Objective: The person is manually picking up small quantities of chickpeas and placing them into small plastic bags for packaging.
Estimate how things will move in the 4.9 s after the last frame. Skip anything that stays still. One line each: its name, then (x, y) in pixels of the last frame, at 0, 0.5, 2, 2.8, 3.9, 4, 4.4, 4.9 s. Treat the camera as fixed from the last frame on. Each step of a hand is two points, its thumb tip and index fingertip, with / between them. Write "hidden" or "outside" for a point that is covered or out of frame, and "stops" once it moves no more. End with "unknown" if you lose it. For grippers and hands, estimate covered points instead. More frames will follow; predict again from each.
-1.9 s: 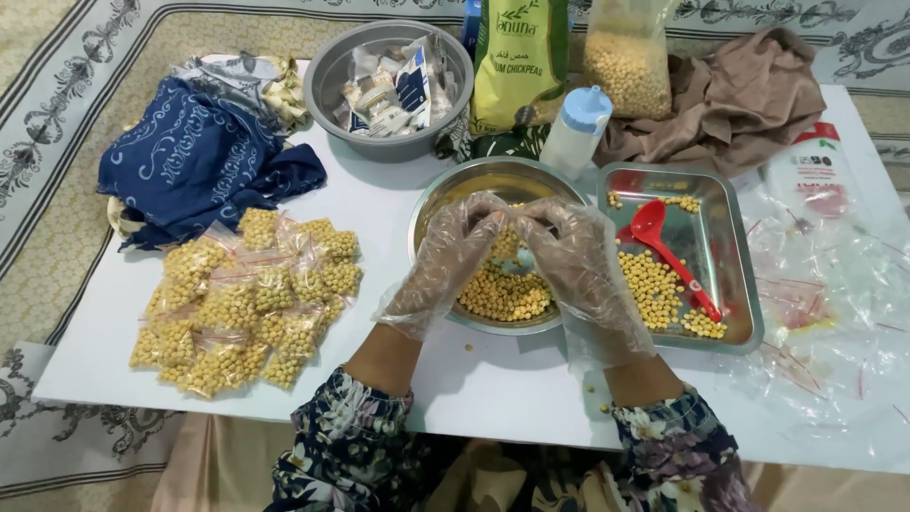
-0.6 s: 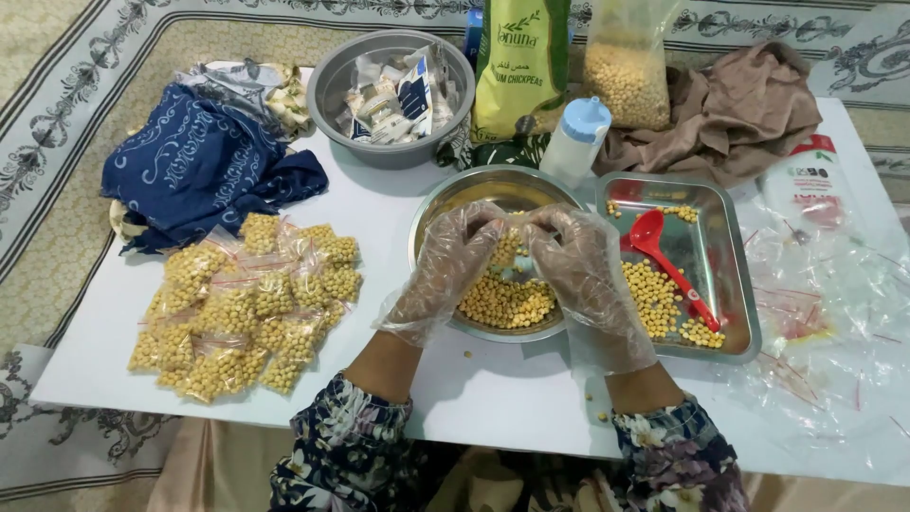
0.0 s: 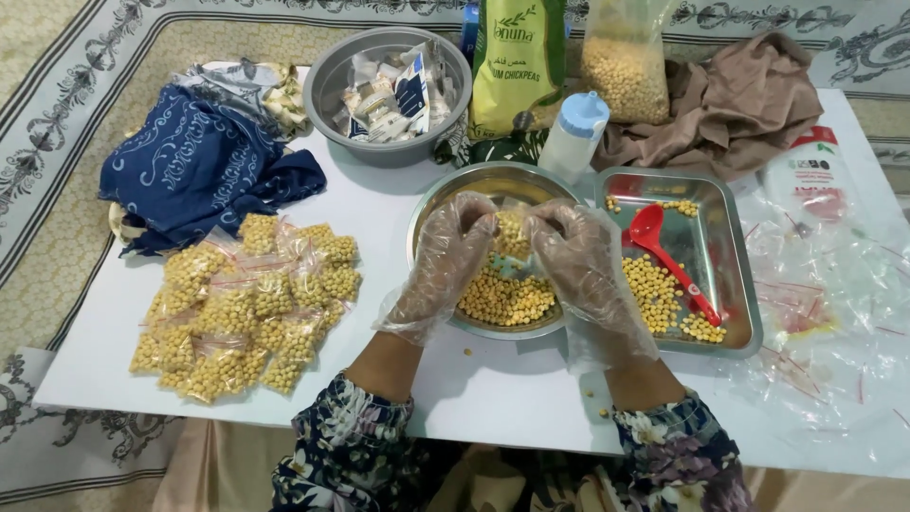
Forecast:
right hand: (531, 220)/(526, 219) (538, 205)/(531, 211) (509, 230)/(507, 223) (517, 220)/(516, 213) (527, 219)/(522, 216) (527, 220)/(521, 215) (517, 222)/(513, 218) (526, 221)/(517, 216)

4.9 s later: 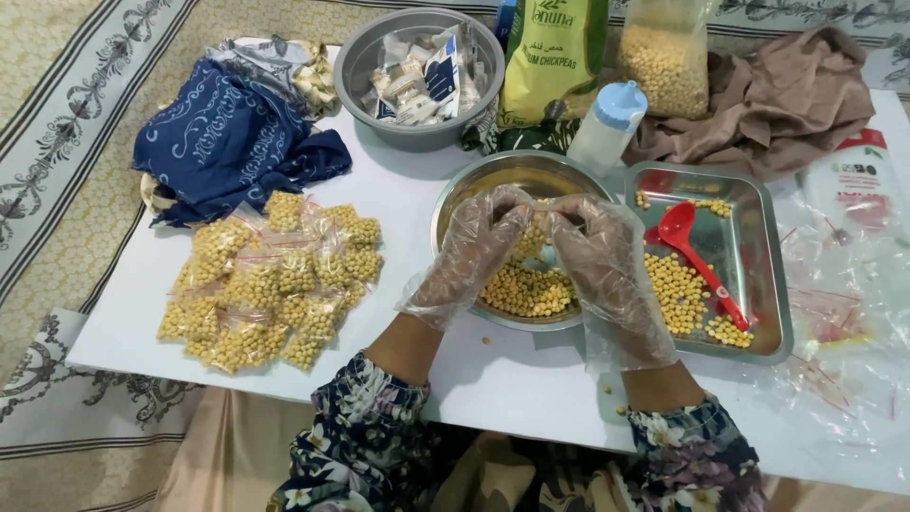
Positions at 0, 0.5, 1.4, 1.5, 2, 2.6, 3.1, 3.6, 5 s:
small zip bag filled with chickpeas: (530, 236) (533, 241) (534, 235) (533, 238) (533, 242) (531, 238) (531, 241) (534, 235) (510, 236)
left hand: (532, 203)/(539, 204) (539, 206)/(545, 208) (527, 203)/(533, 206) (532, 205)/(538, 206) (532, 203)/(538, 205) (531, 201)/(539, 205) (536, 203)/(542, 205) (539, 204)/(542, 205) (497, 193)/(505, 200)
right hand: (551, 215)/(543, 210) (546, 215)/(539, 211) (554, 216)/(548, 211) (548, 216)/(544, 212) (545, 215)/(540, 210) (552, 217)/(546, 211) (545, 217)/(540, 211) (554, 213)/(548, 207) (524, 203)/(513, 200)

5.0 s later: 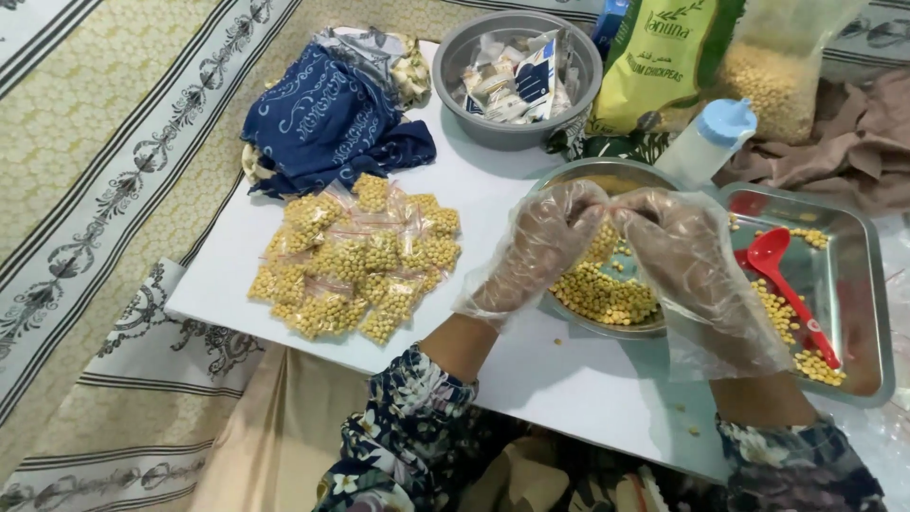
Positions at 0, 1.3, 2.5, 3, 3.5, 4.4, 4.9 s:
small zip bag filled with chickpeas: (603, 239) (398, 233) stops
small clear zip bag: hidden hidden outside outside (851, 249) (626, 210) (620, 217)
left hand: (591, 195)/(598, 203) (527, 203)/(527, 202) outside/(899, 338) outside (831, 206)/(853, 253) (629, 225)/(610, 180) (628, 224)/(595, 191)
right hand: (620, 209)/(607, 205) (587, 198)/(590, 213) outside outside (893, 267)/outside (662, 217)/(635, 202) (634, 221)/(630, 193)

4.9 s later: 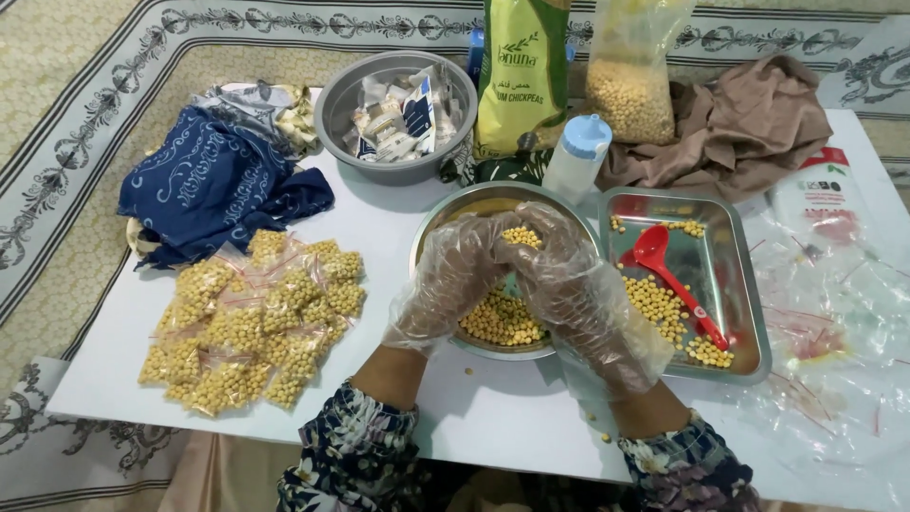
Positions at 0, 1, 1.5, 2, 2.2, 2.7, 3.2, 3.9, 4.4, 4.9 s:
small clear zip bag: (509, 245) (498, 255) (493, 248) (500, 251) (490, 247) (495, 252) (502, 260) (507, 265) (506, 262) (504, 272)
left hand: (523, 247)/(492, 219) (523, 246)/(485, 255) (502, 235)/(488, 216) (500, 235)/(496, 228) (503, 228)/(478, 224) (507, 227)/(497, 232) (530, 240)/(510, 225) (514, 242)/(502, 242) (517, 260)/(506, 251) (520, 263)/(496, 256)
right hand: (512, 251)/(501, 226) (545, 256)/(524, 257) (532, 290)/(519, 293) (511, 242)/(505, 244) (530, 245)/(522, 246) (508, 250)/(507, 254) (533, 260)/(525, 261) (526, 257)/(512, 257) (533, 249)/(498, 241) (528, 283)/(536, 279)

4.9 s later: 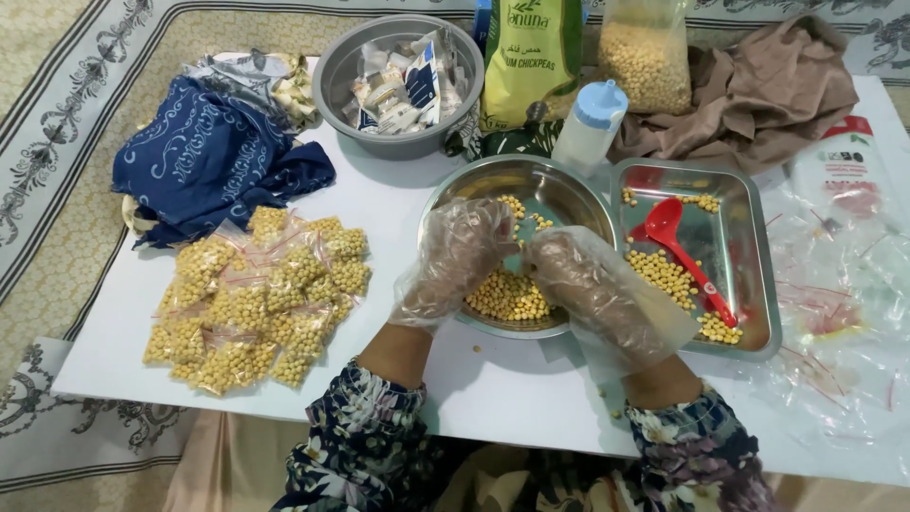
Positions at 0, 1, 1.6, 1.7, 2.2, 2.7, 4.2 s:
left hand: (525, 239)/(500, 233) (524, 244)/(506, 238) (499, 229)/(501, 221) (480, 216)/(493, 220) (534, 231)/(514, 240) (518, 245)/(496, 229) (536, 247)/(517, 235)
right hand: (533, 259)/(542, 256) (533, 256)/(532, 255) (580, 267)/(557, 254) (539, 257)/(528, 252) (521, 209)/(535, 229) (531, 286)/(532, 274) (538, 221)/(522, 210)

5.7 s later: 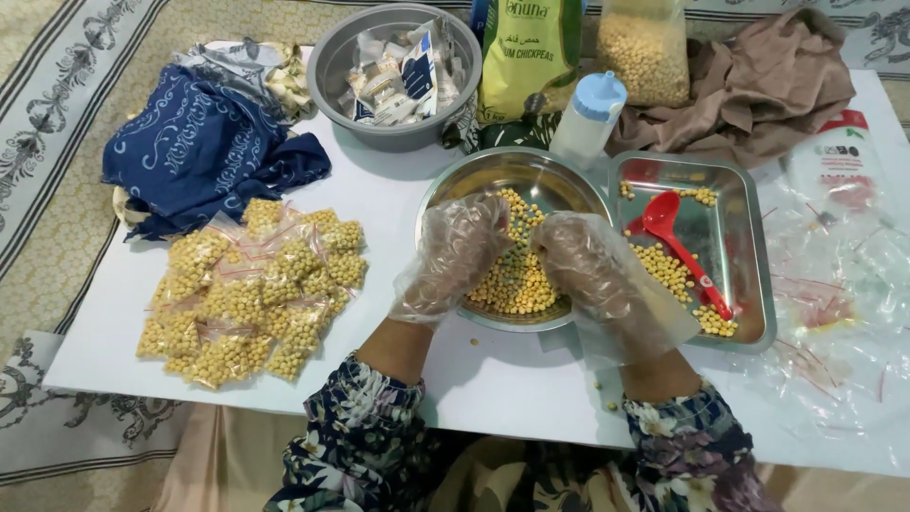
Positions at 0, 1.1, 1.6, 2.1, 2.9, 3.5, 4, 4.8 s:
left hand: (465, 192)/(480, 190) (526, 247)/(512, 231) (516, 234)/(498, 228) (524, 252)/(510, 237) (525, 256)/(513, 235) (510, 213)/(475, 190) (523, 249)/(516, 238) (523, 233)/(512, 227)
right hand: (541, 241)/(545, 243) (524, 224)/(522, 223) (541, 234)/(528, 224) (527, 228)/(522, 224) (540, 231)/(527, 226) (536, 256)/(524, 231) (529, 230)/(518, 224) (539, 231)/(536, 231)

